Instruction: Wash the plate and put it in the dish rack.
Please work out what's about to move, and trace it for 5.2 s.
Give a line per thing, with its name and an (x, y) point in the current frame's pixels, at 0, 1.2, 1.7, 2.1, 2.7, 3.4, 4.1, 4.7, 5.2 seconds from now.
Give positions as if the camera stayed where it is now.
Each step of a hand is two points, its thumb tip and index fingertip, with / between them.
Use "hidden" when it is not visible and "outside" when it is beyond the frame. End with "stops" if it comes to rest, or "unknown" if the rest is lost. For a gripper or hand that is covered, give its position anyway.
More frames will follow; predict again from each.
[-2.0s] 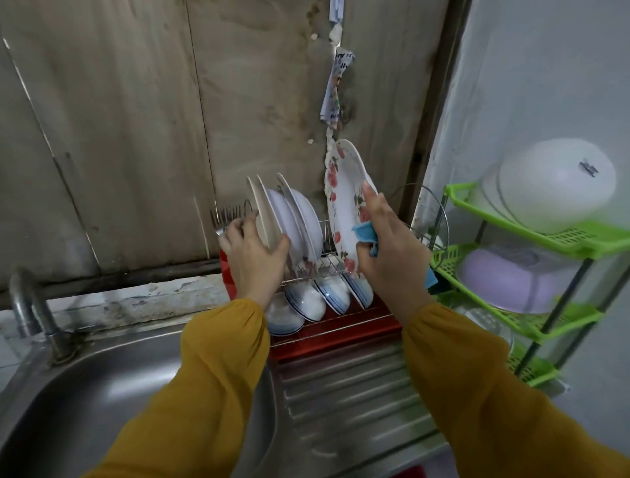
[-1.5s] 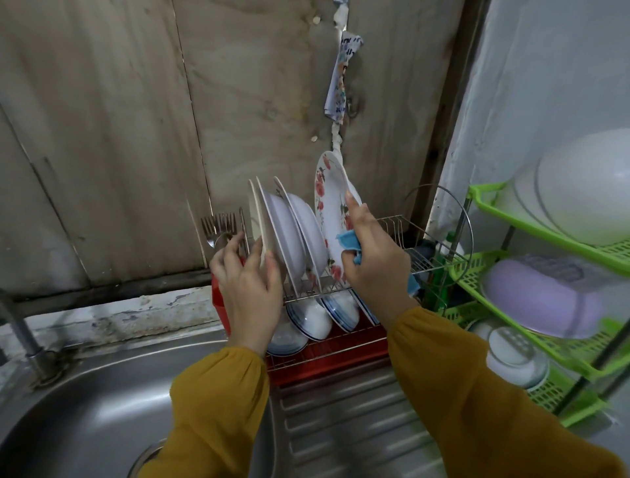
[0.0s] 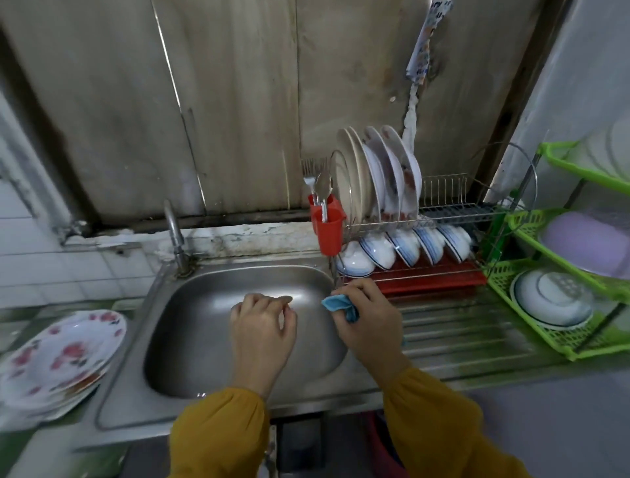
white deep plate with pink roses: (67, 353) outside (14, 352) (5, 360) outside outside outside outside outside
blue cloth: (340, 306) (43, 367) (67, 390) (103, 364) (103, 351) (18, 285) outside outside outside
left hand: (286, 308)/(288, 307) (20, 399)/(38, 375) (34, 416)/(41, 394) (19, 421)/(35, 392) (19, 407)/(47, 380) outside outside outside outside
right hand: (334, 305)/(337, 295) (47, 362)/(45, 356) (68, 387)/(65, 382) (51, 396)/(55, 392) (35, 381)/(38, 370) (20, 254)/(45, 254) outside outside outside

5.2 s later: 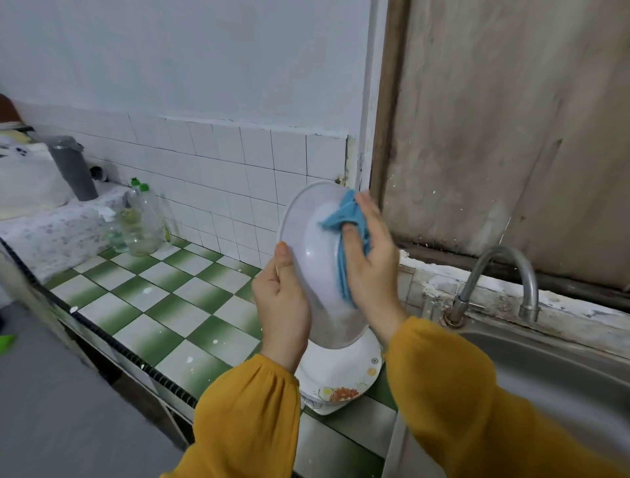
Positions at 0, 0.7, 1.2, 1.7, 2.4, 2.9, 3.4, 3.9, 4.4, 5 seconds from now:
white deep plate with pink roses: (323, 264) (292, 215) (301, 237) (320, 265) (321, 265) (304, 252) (308, 260) (319, 266) (293, 255) (295, 257)
blue cloth: (348, 237) (345, 270) (380, 245) (364, 220) (293, 228) (280, 251) (377, 243) (350, 213) (314, 237) (352, 233)
left hand: (274, 244)/(299, 274) (217, 220)/(247, 212) (229, 221)/(263, 252) (274, 248)/(268, 293) (281, 238)/(295, 278) (243, 234)/(282, 260) (239, 233)/(260, 274) (270, 241)/(277, 289) (230, 231)/(261, 263) (228, 232)/(253, 271)
right hand: (346, 220)/(358, 192) (343, 266)/(363, 227) (388, 220)/(380, 203) (371, 188)/(361, 186) (292, 224)/(295, 185) (271, 261)/(266, 236) (381, 221)/(377, 212) (354, 192)/(351, 171) (313, 233)/(332, 187) (353, 214)/(369, 189)

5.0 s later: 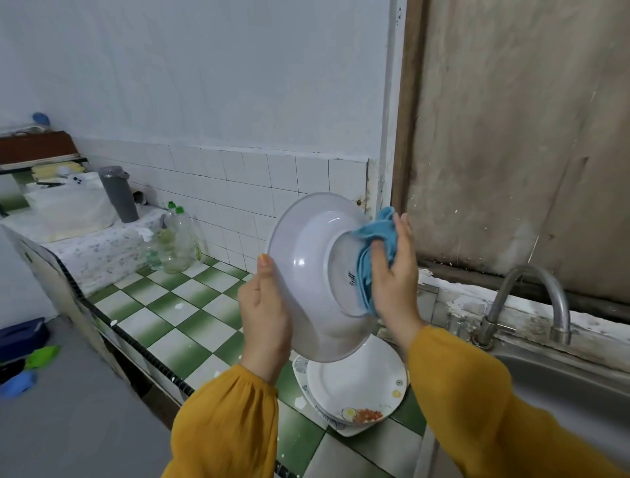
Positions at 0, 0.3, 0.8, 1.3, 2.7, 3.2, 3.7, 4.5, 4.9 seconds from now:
white deep plate with pink roses: (320, 277) (337, 286) (308, 269) (329, 268) (302, 298) (322, 316) (313, 330) (320, 314) (327, 327)
blue cloth: (373, 254) (312, 245) (368, 300) (415, 257) (282, 328) (299, 313) (341, 313) (283, 309) (318, 263)
left hand: (260, 254)/(282, 289) (286, 259)/(304, 293) (233, 255)/(268, 258) (244, 274)/(273, 274) (237, 266)/(240, 243) (266, 285)/(267, 257) (268, 304)/(268, 275) (264, 288)/(262, 261) (277, 287)/(277, 264)
right hand: (374, 236)/(389, 212) (307, 240)/(313, 208) (363, 295)/(379, 258) (421, 226)/(412, 231) (284, 327)/(273, 291) (304, 319)/(308, 276) (334, 318)/(365, 278) (277, 326)/(293, 273) (305, 259)/(334, 223)

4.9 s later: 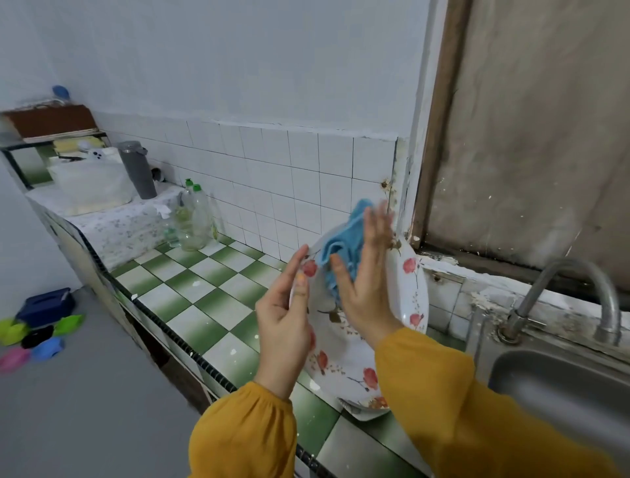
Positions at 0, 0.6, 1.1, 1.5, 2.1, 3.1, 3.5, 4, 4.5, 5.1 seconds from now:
white deep plate with pink roses: (356, 315) (318, 294) (384, 310) (360, 290) (367, 293) (359, 296) (350, 306) (356, 309) (385, 305) (345, 284)
blue cloth: (346, 246) (338, 301) (313, 276) (353, 337) (315, 294) (311, 303) (391, 244) (387, 268) (344, 270) (400, 287)
left hand: (304, 270)/(303, 246) (261, 259)/(263, 236) (298, 283)/(322, 278) (288, 279)/(282, 257) (287, 270)/(296, 250) (286, 260)/(294, 243) (295, 266)/(311, 255) (303, 269)/(308, 249) (323, 262)/(337, 248) (278, 258)/(294, 240)
right hand: (334, 242)/(365, 204) (333, 309)/(343, 264) (309, 292)/(323, 245) (346, 341)/(340, 291) (307, 303)/(315, 250) (300, 314)/(316, 259) (385, 236)/(424, 206) (380, 264)/(416, 232) (336, 268)/(356, 225) (422, 255)/(403, 269)

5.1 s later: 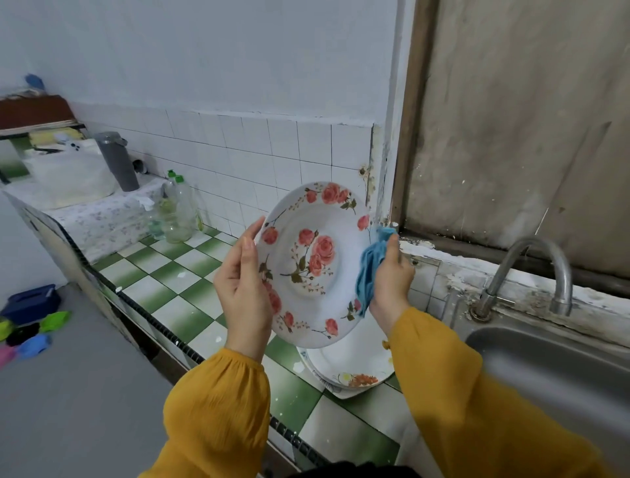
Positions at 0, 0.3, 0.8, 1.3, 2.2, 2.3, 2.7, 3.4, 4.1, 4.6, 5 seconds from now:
white deep plate with pink roses: (315, 264) (331, 263) (328, 301) (319, 286) (309, 269) (301, 261) (307, 267) (458, 321) hidden hidden hidden
blue cloth: (371, 268) (409, 257) (378, 269) (344, 246) (294, 283) (304, 309) (396, 296) (484, 364) hidden hidden hidden
left hand: (245, 239)/(261, 221) (257, 273)/(280, 282) (263, 278)/(267, 263) (267, 257)/(267, 234) (262, 252)/(255, 224) (244, 245)/(237, 225) (252, 233)/(254, 205) (434, 273)/(451, 244) unknown
right hand: (392, 237)/(374, 250) (421, 241)/(421, 251) (360, 239)/(355, 256) (338, 233)/(355, 210) (282, 291)/(284, 270) (293, 320)/(296, 300) (393, 276)/(392, 249) (434, 379)/(442, 315) unknown

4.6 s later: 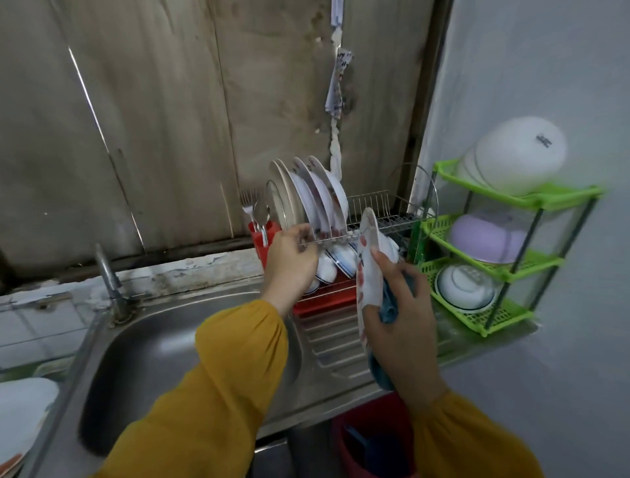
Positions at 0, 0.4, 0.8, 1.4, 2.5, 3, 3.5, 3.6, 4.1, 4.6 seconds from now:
white deep plate with pink roses: (370, 281) (383, 190) (367, 170) (351, 184) (354, 189) (354, 189) hidden hidden hidden hidden
blue cloth: (390, 306) (405, 220) (388, 192) (370, 205) (343, 259) (203, 351) outside outside outside (52, 416)
white plate with orange flowers: (18, 419) (18, 419) (18, 419) (18, 419) (18, 419) (18, 419) (18, 419) (18, 419) outside outside
left hand: (311, 239)/(311, 221) (304, 223)/(290, 207) (301, 198)/(283, 178) (291, 204)/(282, 191) (267, 270)/(248, 244) (118, 391)/(103, 359) outside outside outside outside
right hand: (371, 301)/(370, 249) (392, 218)/(392, 174) (377, 193)/(375, 156) (361, 211)/(355, 178) (328, 271)/(340, 230) (192, 370)/(188, 328) outside outside outside (4, 444)/(10, 443)

